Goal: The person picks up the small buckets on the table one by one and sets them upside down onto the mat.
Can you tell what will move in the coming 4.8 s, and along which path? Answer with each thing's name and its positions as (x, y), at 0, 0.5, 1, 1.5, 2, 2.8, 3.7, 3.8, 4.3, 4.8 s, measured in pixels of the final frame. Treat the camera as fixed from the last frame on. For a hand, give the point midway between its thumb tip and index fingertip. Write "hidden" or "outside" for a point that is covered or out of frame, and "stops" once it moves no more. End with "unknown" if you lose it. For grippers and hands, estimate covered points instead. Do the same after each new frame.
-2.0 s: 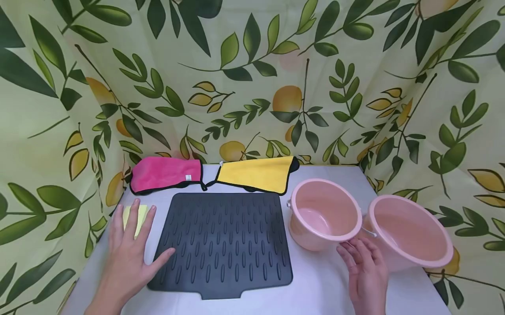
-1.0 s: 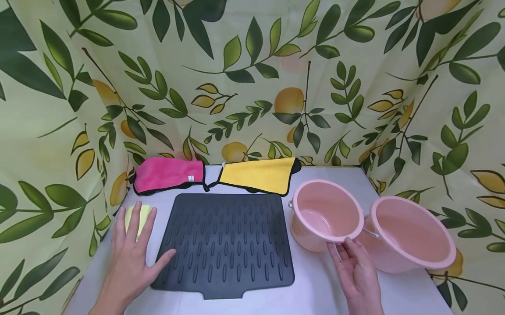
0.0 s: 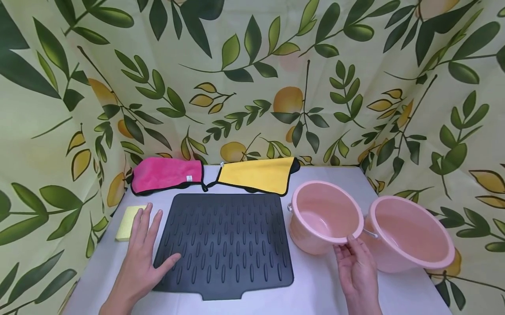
small pink bucket: (325, 218) (323, 217) (319, 214) (311, 212) (305, 210) (299, 207) (282, 208) (278, 209) (266, 214) (255, 219)
left hand: (172, 234) (180, 231) (186, 230) (198, 227) (206, 228) (204, 230) (217, 227) (222, 226) stops
right hand: (356, 231) (356, 232) (357, 231) (349, 232) (342, 230) (336, 226) (323, 227) (319, 227) (310, 233) (298, 239)

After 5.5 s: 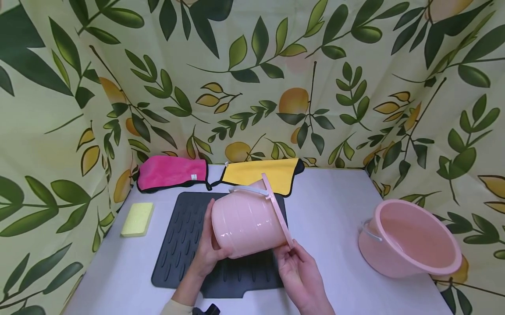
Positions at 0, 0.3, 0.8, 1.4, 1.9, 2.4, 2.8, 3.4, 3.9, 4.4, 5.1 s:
small pink bucket: (250, 220) (246, 218) (236, 215) (214, 213) (191, 213) (177, 212) (175, 213) (172, 211) (173, 214) (175, 216) (186, 218)
left hand: (225, 222) (222, 221) (211, 219) (187, 219) (163, 219) (147, 219) (146, 219) (147, 216) (154, 214) (161, 212) (182, 207)
right hand: (292, 238) (290, 238) (282, 244) (313, 232) stops

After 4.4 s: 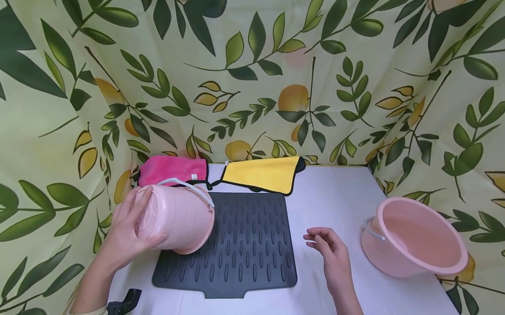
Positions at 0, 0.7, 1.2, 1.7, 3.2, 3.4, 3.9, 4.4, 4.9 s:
small pink bucket: (174, 217) (185, 219) (191, 220) (195, 221) stops
left hand: (160, 214) (180, 208) (199, 207) (206, 206) (206, 207) (206, 207) (206, 208) (208, 207) (220, 202)

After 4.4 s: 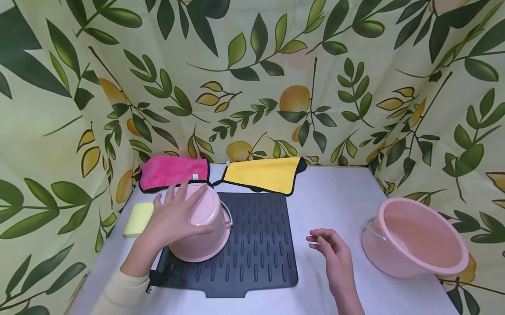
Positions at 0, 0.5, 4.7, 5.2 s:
left hand: (210, 207) (222, 201) (244, 213) (257, 223)

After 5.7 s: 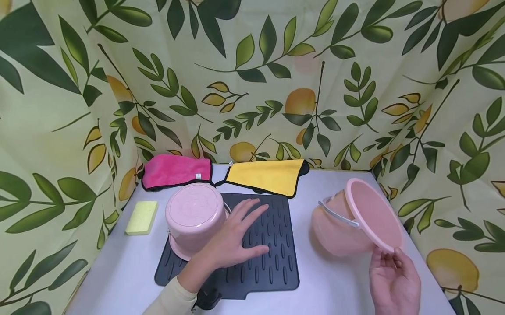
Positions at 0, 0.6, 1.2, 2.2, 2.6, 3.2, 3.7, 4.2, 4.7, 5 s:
small pink bucket: (356, 219) (339, 219) (326, 216) (306, 216) (302, 216) (302, 214) (299, 214) (294, 210) (287, 212) (282, 213)
left hand: (272, 228) (280, 236) (287, 238) (284, 233) (282, 233) (282, 234) (281, 236) (280, 231) stops
right hand: (404, 248) (389, 244) (376, 239) (355, 236) (351, 235) (344, 235) (339, 235) (332, 241) (335, 243) (336, 244)

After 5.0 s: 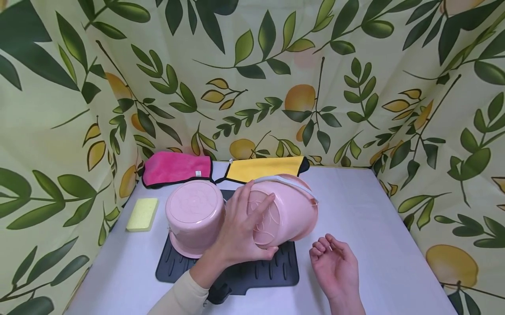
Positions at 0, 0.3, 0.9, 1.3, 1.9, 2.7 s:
small pink bucket: (281, 210) (275, 212) (269, 219) (268, 219) (268, 225) (268, 228)
left hand: (278, 225) (279, 225) (281, 224) (284, 214) (286, 218) (287, 225)

